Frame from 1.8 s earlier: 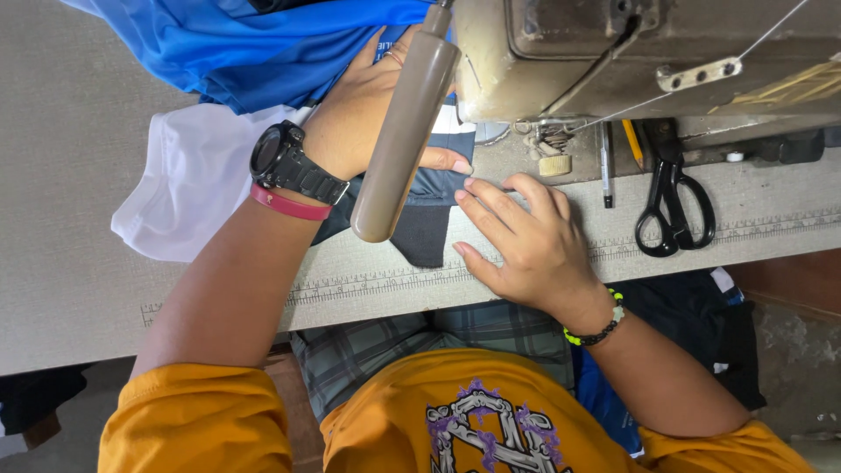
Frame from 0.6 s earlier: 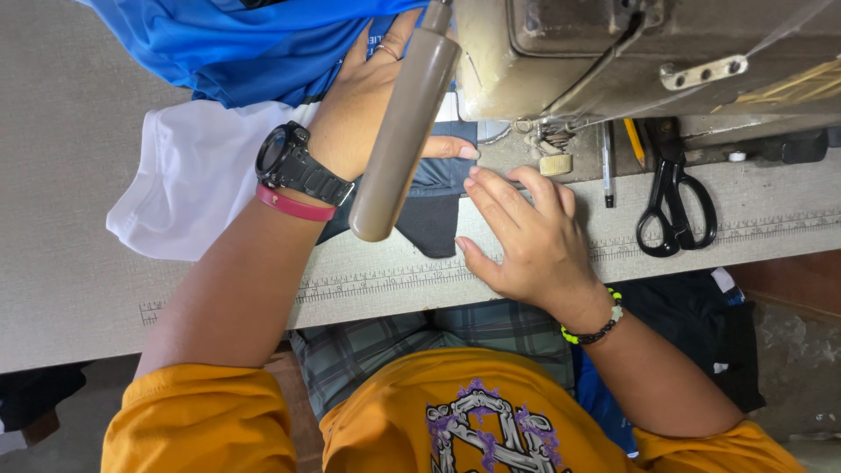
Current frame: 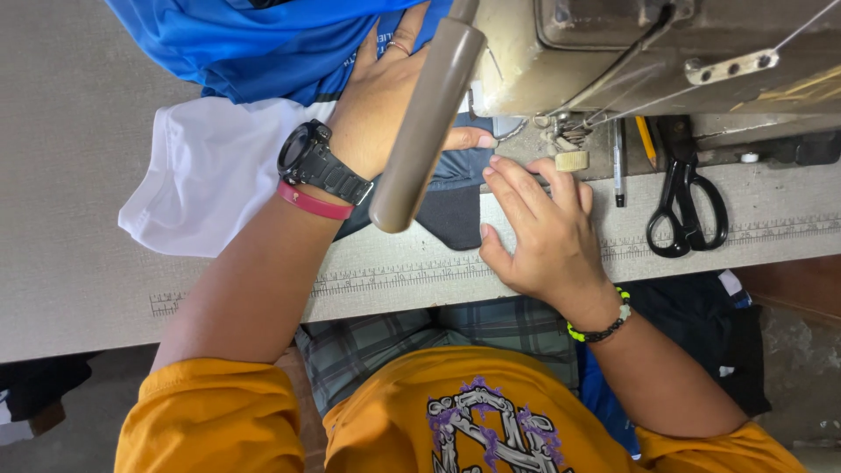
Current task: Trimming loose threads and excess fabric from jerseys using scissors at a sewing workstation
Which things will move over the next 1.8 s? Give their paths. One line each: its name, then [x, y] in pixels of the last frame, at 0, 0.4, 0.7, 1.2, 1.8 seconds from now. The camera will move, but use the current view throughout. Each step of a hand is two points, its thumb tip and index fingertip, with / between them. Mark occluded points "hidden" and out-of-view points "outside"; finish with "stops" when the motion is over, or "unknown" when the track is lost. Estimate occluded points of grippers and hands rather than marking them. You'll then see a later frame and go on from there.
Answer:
left hand: [492, 145]/[469, 73] [495, 143]/[485, 30] [493, 138]/[457, 76] [486, 139]/[422, 100] [491, 138]/[486, 51]
right hand: [486, 228]/[488, 173] [783, 189]/[787, 186] outside outside/[828, 137] outside/[825, 138]

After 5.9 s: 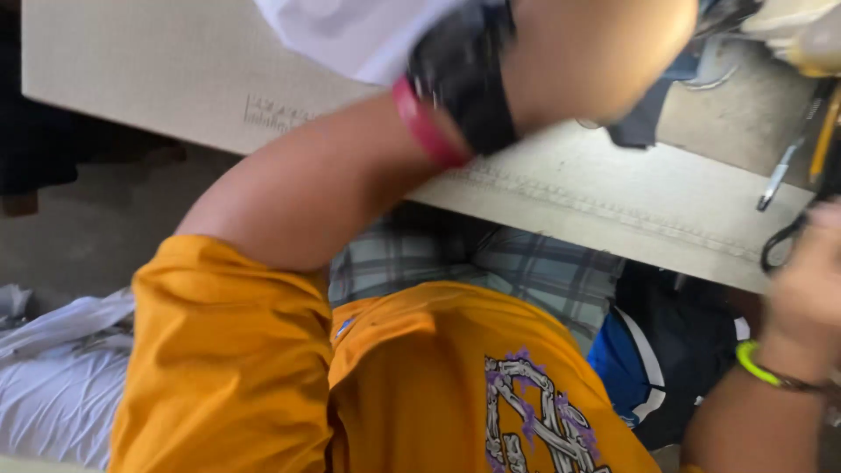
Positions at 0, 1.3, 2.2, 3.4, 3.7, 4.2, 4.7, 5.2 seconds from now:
blue, white and black jersey: [381, 33] outside outside outside outside outside outside outside
left hand: [636, 98]/[614, 79] [697, 63]/[720, 6] [690, 74]/outside [694, 71]/outside [695, 70]/outside [690, 74]/outside [696, 73]/outside [696, 68]/[713, 1]
right hand: [818, 214]/[820, 228] [680, 117]/[670, 111] [693, 115]/[675, 107] [689, 119]/[673, 110] [688, 119]/[673, 111] [689, 119]/[677, 106] [685, 118]/[672, 109] [677, 119]/[666, 107]

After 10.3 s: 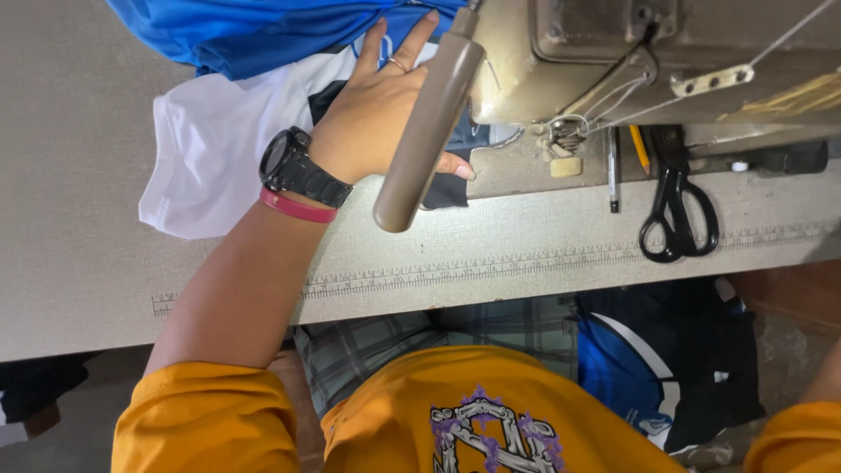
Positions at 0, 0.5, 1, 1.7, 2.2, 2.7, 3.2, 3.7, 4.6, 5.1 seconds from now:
blue, white and black jersey: [282, 68] [283, 65] [279, 68] [290, 66] [293, 63] [291, 65] [286, 69] [279, 71] [281, 69] [230, 69]
left hand: [471, 187]/[458, 115] [465, 186]/[456, 109] [468, 169]/[453, 112] [461, 167]/[453, 98] [463, 162]/[449, 90] [470, 159]/[472, 70] [468, 155]/[474, 67] [478, 152]/[465, 60] [473, 129]/[480, 45] [430, 113]/[407, 4]

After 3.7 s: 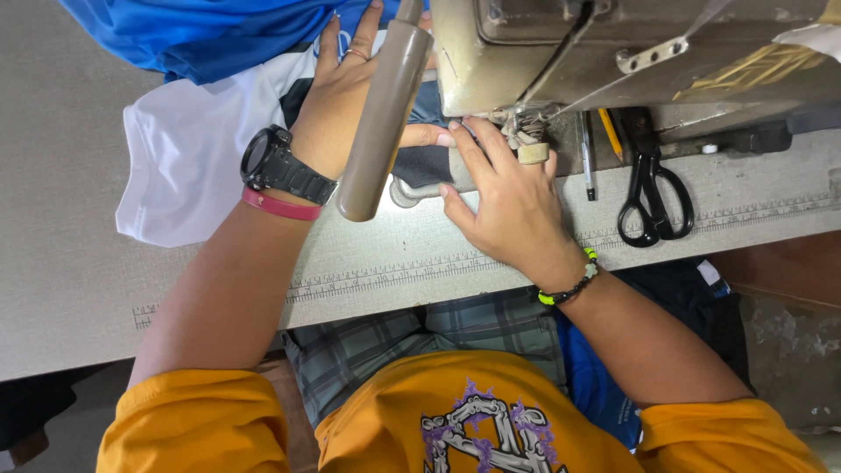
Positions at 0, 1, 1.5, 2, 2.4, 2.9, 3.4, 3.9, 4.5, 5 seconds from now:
blue, white and black jersey: [250, 68] [254, 68] [201, 69] [181, 254] [170, 258] [146, 259] [160, 261] [170, 255] stops
black-handled tailor scissors: [644, 155] [644, 155] [644, 155] [640, 164] [663, 168] [546, 306] [517, 288] [514, 281] stops
left hand: [455, 142]/[438, 51] [450, 120]/[452, 36] [405, 106]/outside [429, 270]/[345, 192] [351, 222]/[355, 233] [360, 232]/[354, 221] stops

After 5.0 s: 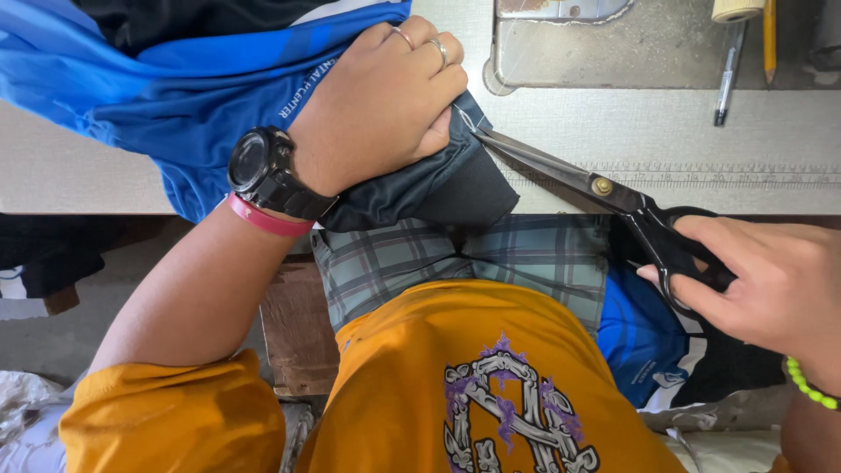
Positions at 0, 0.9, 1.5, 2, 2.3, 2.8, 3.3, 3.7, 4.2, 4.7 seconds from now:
blue, white and black jersey: [230, 85] [239, 88] [246, 72] [264, 60] [240, 56] [214, 76] [213, 74] [208, 70] [219, 66] [211, 64]
black-handled tailor scissors: [618, 194] [606, 174] [599, 150] [596, 143] [624, 146] [575, 133] [567, 120] [640, 166] [589, 150] [557, 122]
left hand: [446, 113]/[443, 90] [453, 100]/[442, 95] [421, 65]/[426, 52] [413, 60]/[421, 53] [410, 65]/[423, 43] [398, 66]/[398, 74] [399, 66]/[399, 73] [432, 55]/[433, 25] [432, 4]/[433, 15] [435, 1]/[433, 14]
right hand: [652, 257]/[678, 241] [634, 232]/[676, 220] [614, 216]/[635, 190] [605, 212]/[639, 196] [624, 217]/[642, 191] [608, 209]/[642, 175] [608, 200]/[632, 168] [644, 259]/[670, 227] [605, 231]/[642, 196] [589, 203]/[617, 167]

